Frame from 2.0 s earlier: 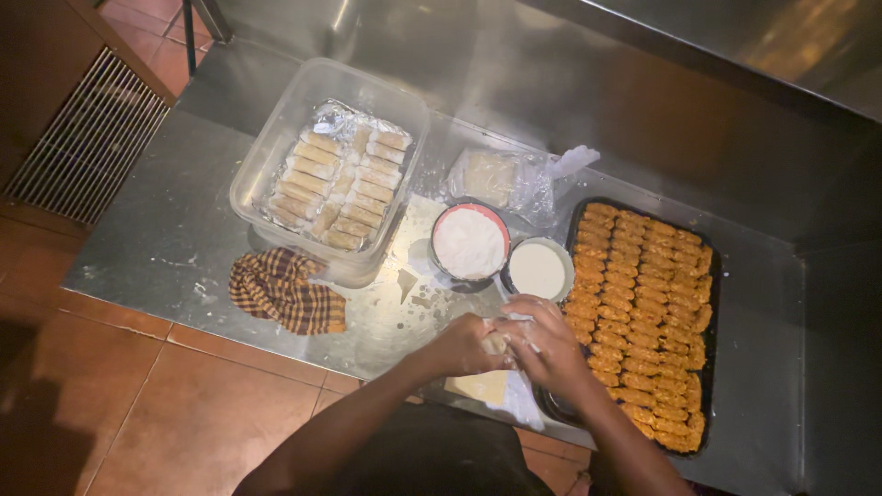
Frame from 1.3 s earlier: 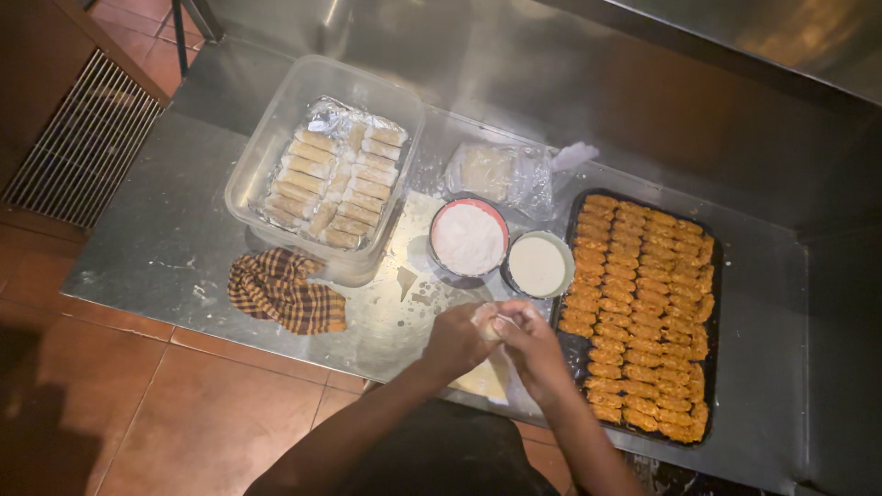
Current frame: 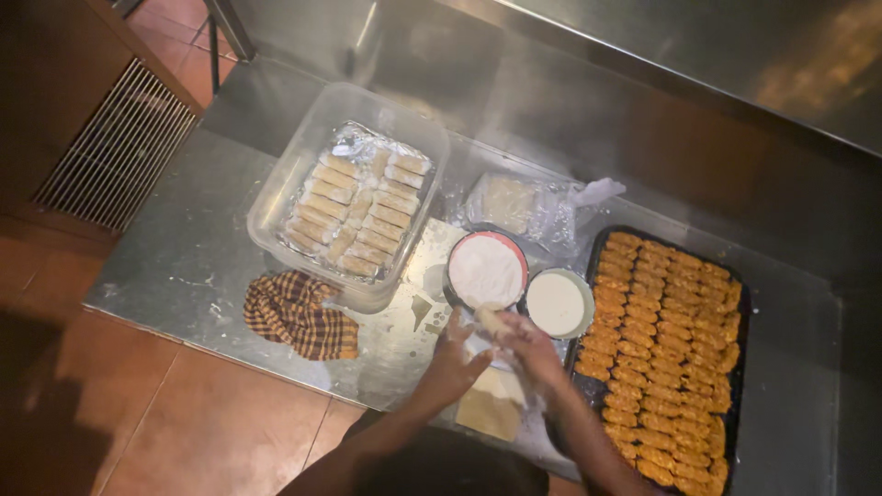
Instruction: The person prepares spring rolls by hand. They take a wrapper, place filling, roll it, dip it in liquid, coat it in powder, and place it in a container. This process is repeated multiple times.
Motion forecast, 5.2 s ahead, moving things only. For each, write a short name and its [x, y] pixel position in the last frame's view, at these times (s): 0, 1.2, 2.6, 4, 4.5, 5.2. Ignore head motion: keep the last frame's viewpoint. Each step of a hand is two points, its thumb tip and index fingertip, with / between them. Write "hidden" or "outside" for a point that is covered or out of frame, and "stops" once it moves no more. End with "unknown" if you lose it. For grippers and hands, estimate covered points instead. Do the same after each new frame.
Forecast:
pale spring roll: [492, 324] [492, 250] [360, 154] stops
spring roll wrapper: [491, 405] [491, 405] hidden [504, 382] [502, 386] [502, 391]
left hand: [490, 355]/[476, 322] [393, 394]/[391, 386] [390, 363]/[391, 351] [487, 416]/[490, 402] [486, 413]/[486, 406] [486, 411]/[491, 400]
right hand: [501, 335]/[500, 317] [495, 255]/[488, 234] [439, 176]/[441, 163] [513, 416]/[513, 413] [537, 333]/[558, 309] [534, 333]/[545, 328]

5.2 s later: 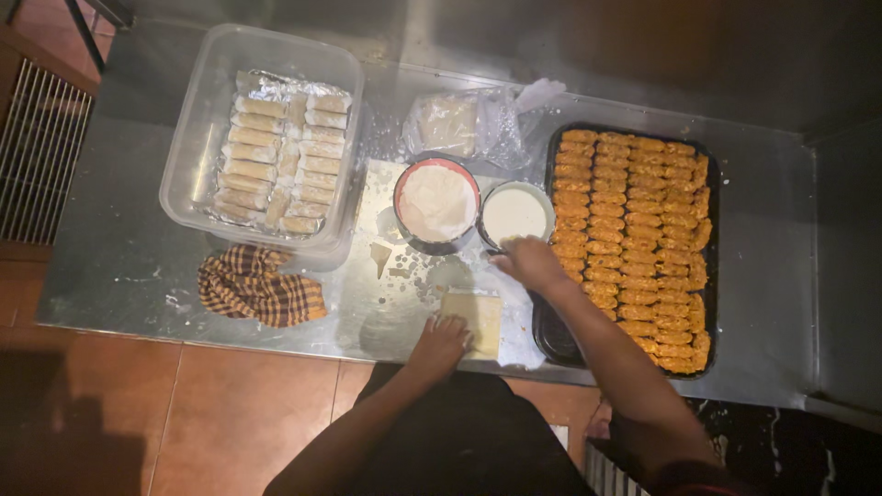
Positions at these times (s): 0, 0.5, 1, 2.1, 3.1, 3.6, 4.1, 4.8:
orange filling piece: [565, 275] [565, 275] [565, 275] [565, 275] [565, 275] [556, 297] [470, 336] [471, 342]
right hand: [493, 261]/[506, 254] [498, 298]/[489, 288] [472, 353]/[490, 307] [458, 348]/[466, 305] [556, 306]/[564, 281] [559, 307]/[561, 294] [470, 349]/[468, 342] [483, 359]/[477, 341]

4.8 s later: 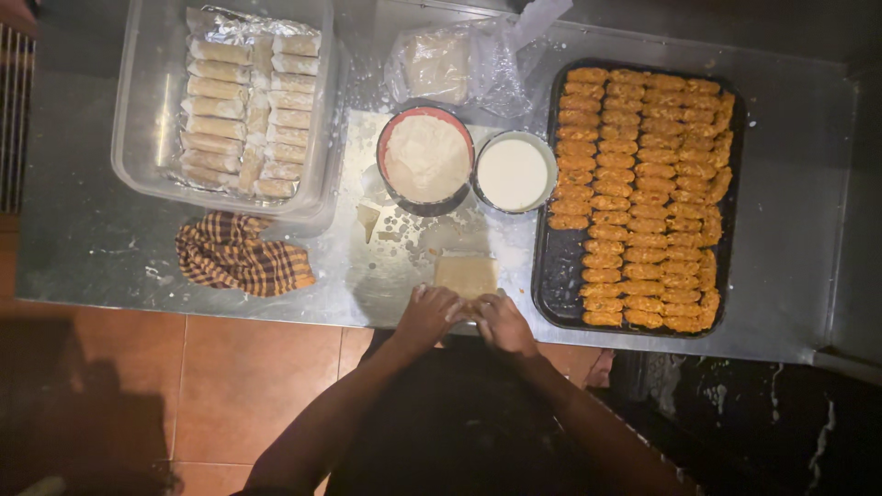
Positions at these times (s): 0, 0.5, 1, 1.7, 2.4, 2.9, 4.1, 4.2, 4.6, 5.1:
spring roll wrapper: [464, 284] [467, 283] [469, 276] [476, 269] [472, 259] [472, 265] [481, 269] [479, 273] [529, 208] [530, 166]
left hand: [458, 321]/[460, 301] [459, 310]/[456, 296] [450, 298]/[455, 283] [466, 295]/[465, 284] [461, 281]/[466, 268] [460, 274]/[460, 266] [480, 279]/[473, 270] [482, 279]/[471, 286] [400, 290]/[390, 251] [415, 300]/[409, 278]
right hand: [480, 322]/[474, 304] [484, 312]/[474, 294] [487, 287]/[478, 286] [485, 299]/[478, 282] [483, 292]/[478, 272] [487, 287]/[480, 265] [499, 276]/[491, 262] [499, 276]/[486, 261] [538, 215]/[540, 211] [524, 172]/[536, 167]

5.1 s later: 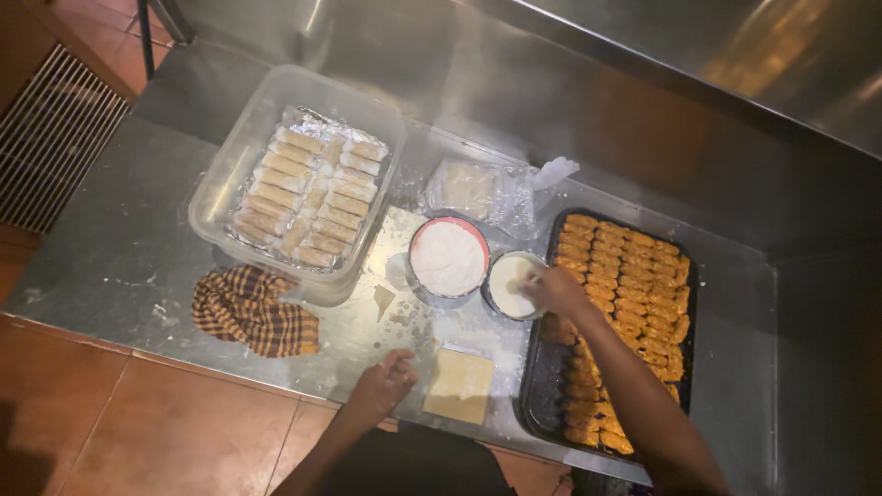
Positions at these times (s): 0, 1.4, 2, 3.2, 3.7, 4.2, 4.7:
spring roll wrapper: [525, 282] [483, 358] [481, 362] [472, 340] [473, 327] [434, 267] [450, 252]
left hand: [414, 380]/[410, 360] [499, 369]/[492, 339] [495, 375]/[497, 348] [482, 342]/[475, 323] [479, 345]/[461, 318] [390, 377]/[378, 355] [368, 383]/[361, 370]
right hand: [520, 286]/[530, 285] [489, 383]/[487, 351] [494, 365]/[488, 351] [484, 327]/[488, 304] [476, 342]/[477, 323] [443, 272]/[430, 269] [452, 258]/[446, 250]

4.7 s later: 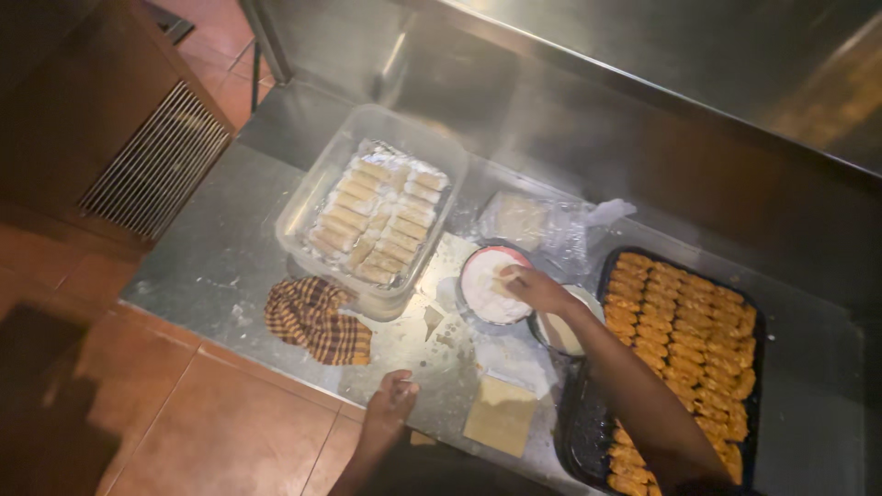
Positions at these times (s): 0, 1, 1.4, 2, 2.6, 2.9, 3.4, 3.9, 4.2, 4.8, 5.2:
spring roll wrapper: [507, 278] [588, 326] [542, 360] [530, 363] [526, 362] [535, 366] [528, 362] [519, 361] [519, 357] [502, 339] [498, 291]
left hand: [414, 390]/[408, 377] [480, 394]/[474, 381] [565, 374]/[566, 374] [551, 387]/[543, 357] [535, 371]/[534, 347] [541, 385]/[537, 343] [524, 382]/[526, 362] [514, 365]/[518, 330] [517, 359]/[519, 325] [516, 348]/[502, 330] [436, 370]/[423, 345]
right hand: [509, 284]/[503, 276] [591, 338]/[613, 312] [551, 406]/[571, 390] [531, 402]/[546, 365] [543, 381]/[542, 359] [552, 370]/[548, 351] [521, 390]/[545, 360] [539, 352]/[532, 347] [535, 346]/[537, 330] [513, 349]/[510, 337] [496, 299]/[491, 287]

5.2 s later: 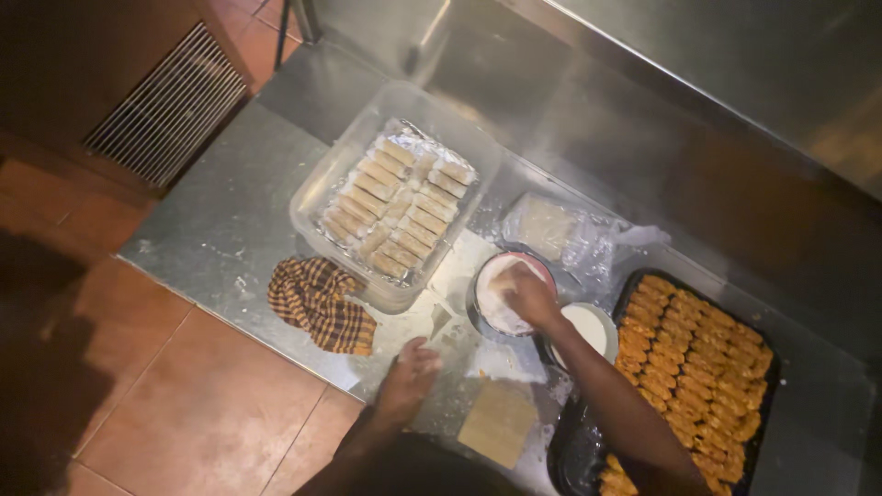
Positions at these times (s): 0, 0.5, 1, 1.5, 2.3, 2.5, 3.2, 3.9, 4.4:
spring roll wrapper: [504, 285] [509, 274] [541, 255] [410, 149] [416, 140] [405, 146] stops
left hand: [438, 365]/[426, 337] [397, 375]/[392, 361] [379, 370]/[383, 363] [373, 358]/[375, 344] [382, 346]/[382, 333] [422, 366]/[424, 351] [482, 444]/[485, 434] [501, 442]/[503, 429] [497, 443]/[497, 432]
right hand: [503, 295]/[499, 283] [495, 280]/[504, 278] [540, 249]/[527, 230] [400, 148]/[402, 129] [404, 139]/[411, 120] [476, 184]/[482, 170] [509, 466]/[516, 445] [519, 450]/[526, 451] [538, 362]/[579, 329]

